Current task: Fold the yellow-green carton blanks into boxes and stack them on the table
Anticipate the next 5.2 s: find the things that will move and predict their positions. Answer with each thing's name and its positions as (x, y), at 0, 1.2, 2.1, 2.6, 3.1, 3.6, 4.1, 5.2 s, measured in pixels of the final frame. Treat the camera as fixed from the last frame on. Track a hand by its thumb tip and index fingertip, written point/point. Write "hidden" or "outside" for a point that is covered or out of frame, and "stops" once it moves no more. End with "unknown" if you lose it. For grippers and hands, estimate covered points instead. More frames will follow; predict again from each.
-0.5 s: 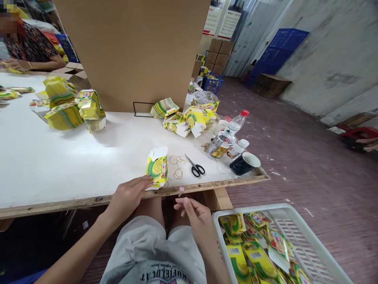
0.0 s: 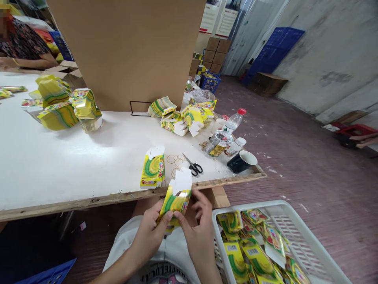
yellow-green carton blank: (177, 200) (172, 218) (177, 209) (177, 215) (174, 214) (174, 222) (174, 233) (176, 235)
right hand: (179, 208)/(187, 192) (182, 213)/(185, 198) (182, 211)/(195, 189) (183, 218)/(181, 218) (180, 214)/(177, 209) (185, 217)/(183, 205) (191, 212)/(186, 203) (189, 213)/(187, 208)

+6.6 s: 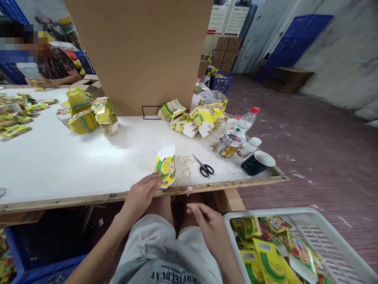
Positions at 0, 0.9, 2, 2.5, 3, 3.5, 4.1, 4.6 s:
yellow-green carton blank: (165, 166) (188, 191) (177, 223) (183, 213) (185, 243) (184, 225) (188, 223) (188, 219)
left hand: (158, 185)/(165, 179) (174, 223)/(181, 209) unknown
right hand: (192, 205)/(186, 206) (189, 202)/(181, 201) (181, 225)/(180, 224) (187, 216)/(186, 218) (194, 219)/(191, 230) (194, 218)/(189, 207) (198, 213)/(194, 209) (197, 219)/(194, 217)

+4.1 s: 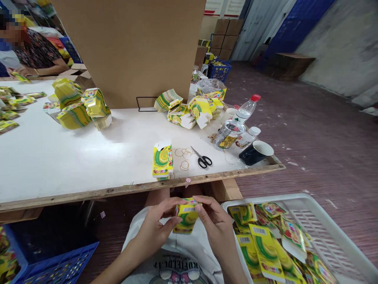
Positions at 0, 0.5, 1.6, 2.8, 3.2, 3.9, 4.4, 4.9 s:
yellow-green carton blank: (187, 215) (186, 211) (279, 211) stops
yellow-green carton blank: (162, 159) (162, 159) (186, 195) (180, 214) (182, 209) (187, 227) (185, 217) (184, 216)
left hand: (181, 217)/(185, 205) (183, 212)/(186, 208) (161, 207)/(176, 200) (178, 202)/(183, 210) (181, 200)/(186, 201) (186, 228)/(181, 203) (184, 218)/(185, 192) (184, 214)/(183, 193)
right hand: (197, 205)/(193, 200) (196, 211)/(193, 209) (198, 195)/(186, 193) (185, 214)/(186, 203) (187, 208)/(184, 212) (192, 208)/(192, 218) (195, 204)/(191, 191) (186, 205)/(187, 194)

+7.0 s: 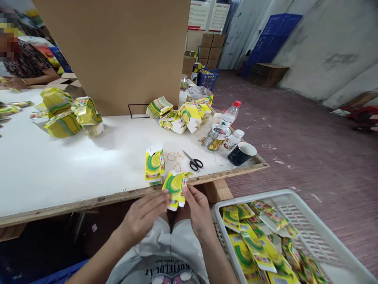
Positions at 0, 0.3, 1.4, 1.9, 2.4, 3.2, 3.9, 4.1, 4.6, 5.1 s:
yellow-green carton blank: (175, 189) (171, 193) (172, 210) (171, 208) (175, 208) (174, 218) (241, 209) hidden hidden hidden
yellow-green carton blank: (155, 163) (155, 163) (155, 163) (155, 163) (155, 163) (155, 163) (155, 163) (154, 166) (175, 183) (166, 194)
left hand: (157, 206)/(169, 203) (169, 205)/(170, 188) (171, 203)/(176, 210) (171, 203)/(174, 200) (172, 214)/(169, 190) (175, 219)/(177, 199) (168, 194)/(166, 172) (150, 179)/(155, 166) (166, 215)/(172, 198) (169, 206)/(170, 193)
right hand: (185, 186)/(176, 188) (178, 202)/(180, 201) (179, 207)/(175, 208) (178, 207)/(177, 216) (185, 208)/(186, 194) (182, 209)/(178, 199) (229, 208)/(230, 202) (226, 208)/(226, 204) (184, 194)/(180, 198) (179, 207)/(179, 192)

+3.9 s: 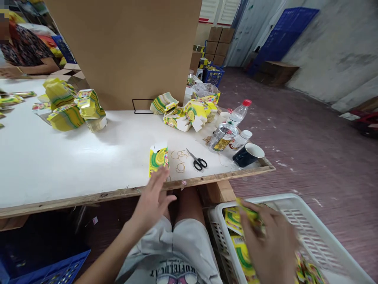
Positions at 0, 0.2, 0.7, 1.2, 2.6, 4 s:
yellow-green carton blank: (158, 159) (158, 164) (181, 184) (171, 195) (181, 206) (189, 226)
left hand: (173, 193)/(171, 171) (154, 177)/(158, 164) (171, 215)/(177, 199) (174, 207)/(174, 193) (179, 209)/(177, 191) (189, 220)/(188, 197)
right hand: (235, 211)/(236, 204) (232, 210)/(231, 206) (190, 195)/(185, 198) (183, 207)/(184, 192) (188, 208)/(188, 202) (201, 209)/(197, 201)

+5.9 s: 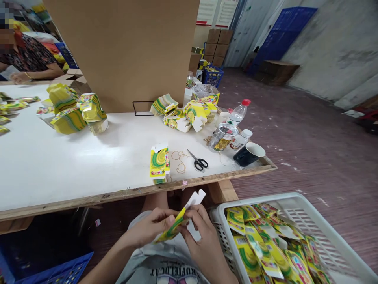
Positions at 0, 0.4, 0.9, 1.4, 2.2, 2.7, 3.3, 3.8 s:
yellow-green carton blank: (179, 219) (175, 217) (182, 210) (185, 225) (193, 225) hidden hidden hidden
yellow-green carton blank: (159, 160) (159, 160) (159, 160) (159, 160) (159, 160) (160, 163) (179, 200) (180, 216)
left hand: (178, 222)/(185, 223) (177, 206)/(183, 209) (179, 213)/(176, 188) (184, 227)/(184, 195) (191, 223)/(193, 200) (150, 180)/(160, 175) (179, 210)/(184, 200) unknown
right hand: (185, 222)/(181, 221) (183, 218)/(191, 198) (191, 214)/(193, 197) (198, 208)/(194, 201) (207, 211)/(202, 203) (205, 205)/(200, 201) (188, 211)/(191, 198) (186, 220)/(181, 216)

